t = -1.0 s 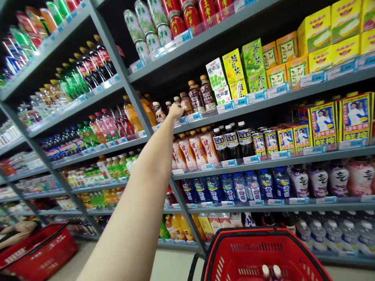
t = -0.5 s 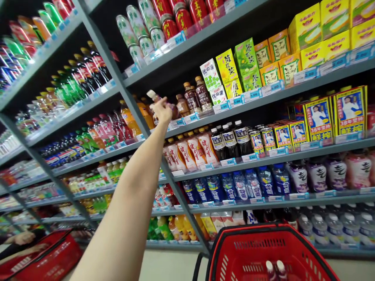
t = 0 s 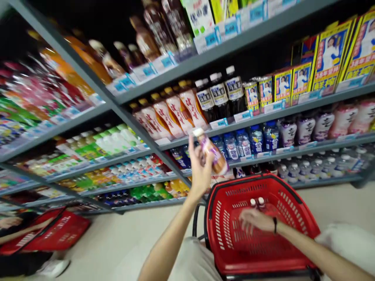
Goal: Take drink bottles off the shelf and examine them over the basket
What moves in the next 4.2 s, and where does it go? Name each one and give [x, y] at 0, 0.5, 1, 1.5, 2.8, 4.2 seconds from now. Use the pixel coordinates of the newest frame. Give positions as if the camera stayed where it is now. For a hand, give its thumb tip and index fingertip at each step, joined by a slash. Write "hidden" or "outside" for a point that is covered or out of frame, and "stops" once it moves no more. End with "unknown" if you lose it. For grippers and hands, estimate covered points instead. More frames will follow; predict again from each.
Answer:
purple-label Nescafe coffee bottle: [212, 153] [236, 194] [238, 195] [233, 191] [235, 194] [234, 197]
left hand: [211, 153]/[189, 137] [240, 198]/[232, 182] [237, 194]/[234, 184] [230, 189]/[229, 182] [231, 188]/[234, 184] [228, 187]/[232, 185]
right hand: [236, 209]/[236, 217] [244, 209]/[241, 205] [245, 206]/[245, 204] [244, 209]/[242, 210] [243, 218]/[243, 207] [245, 218]/[242, 215]

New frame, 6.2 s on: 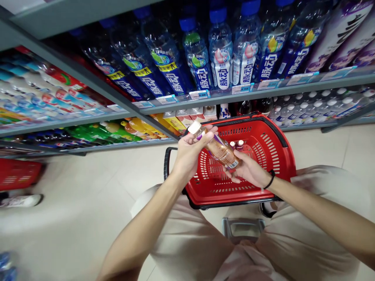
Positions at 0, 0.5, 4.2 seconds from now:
purple-label Nescafe coffee bottle: [216, 146] [219, 147] [223, 151]
left hand: [215, 134]/[212, 127] [212, 132]/[215, 127] [209, 128]/[206, 128]
right hand: [232, 151]/[221, 161] [238, 149]/[231, 178] [242, 213]/[232, 192]

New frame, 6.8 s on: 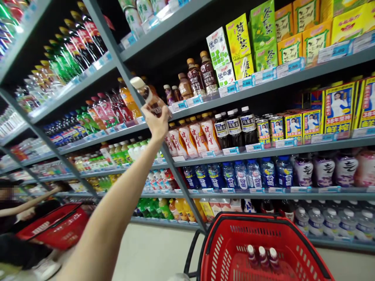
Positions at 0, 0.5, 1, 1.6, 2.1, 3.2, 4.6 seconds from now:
brown-label Nescafe coffee bottle: [150, 98] [229, 214] [236, 231] [239, 235] [240, 239] [241, 240] [241, 232]
left hand: [164, 107]/[151, 103] [233, 210]/[231, 207] [251, 246]/[243, 232] [248, 240]/[244, 229] [248, 244]/[243, 232] [249, 245]/[244, 233] [235, 220]/[233, 225]

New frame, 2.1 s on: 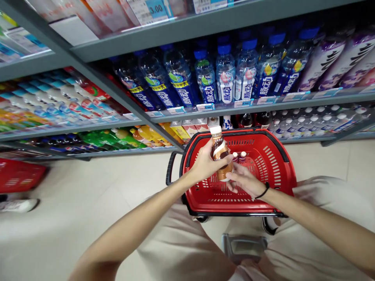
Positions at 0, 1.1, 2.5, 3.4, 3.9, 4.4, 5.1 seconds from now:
brown-label Nescafe coffee bottle: [221, 154] [222, 154] [223, 147] stops
left hand: [233, 157]/[226, 147] [232, 157]/[225, 148] [217, 137]/[213, 143] [216, 138]/[211, 140] [216, 138]/[211, 141] [216, 138]/[210, 142] [215, 137]/[213, 140]
right hand: [225, 175]/[223, 169] [226, 174]/[222, 169] [230, 163]/[238, 148] [234, 158]/[231, 161] [232, 159]/[230, 161] stops

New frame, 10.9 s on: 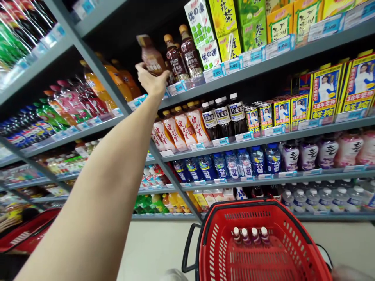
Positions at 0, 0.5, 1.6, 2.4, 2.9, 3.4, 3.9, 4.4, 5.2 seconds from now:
wide brown latte bottle with brown cap: [178, 105] [196, 155] [229, 229] [233, 235] stops

